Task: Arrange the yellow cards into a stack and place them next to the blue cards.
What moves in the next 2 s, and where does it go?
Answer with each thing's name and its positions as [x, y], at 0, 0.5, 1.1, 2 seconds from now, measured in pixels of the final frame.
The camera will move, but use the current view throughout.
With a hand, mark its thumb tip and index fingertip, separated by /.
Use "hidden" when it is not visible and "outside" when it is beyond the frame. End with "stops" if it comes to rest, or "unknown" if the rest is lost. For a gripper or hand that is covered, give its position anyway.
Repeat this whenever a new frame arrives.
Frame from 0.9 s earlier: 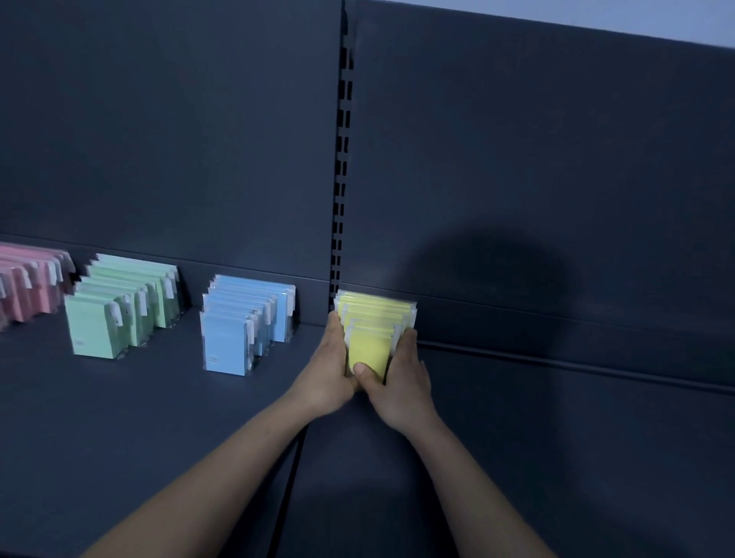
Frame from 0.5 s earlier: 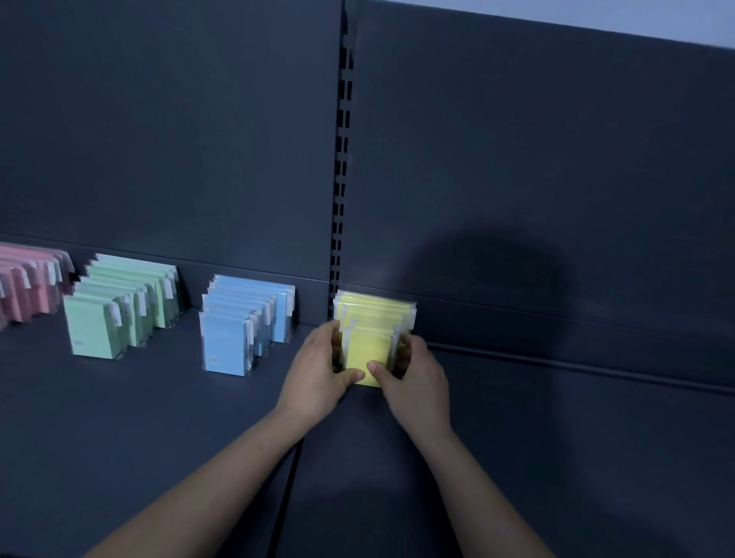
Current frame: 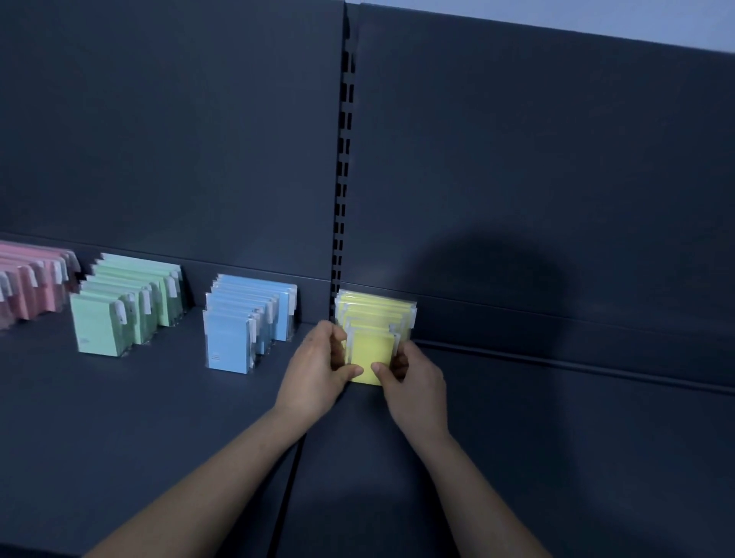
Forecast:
left hand: [360, 369]/[343, 342] [361, 366]/[354, 322] [360, 368]/[328, 315] [358, 371]/[353, 323]
right hand: [373, 365]/[388, 368] [371, 368]/[403, 331] [377, 364]/[406, 327] [372, 367]/[398, 333]

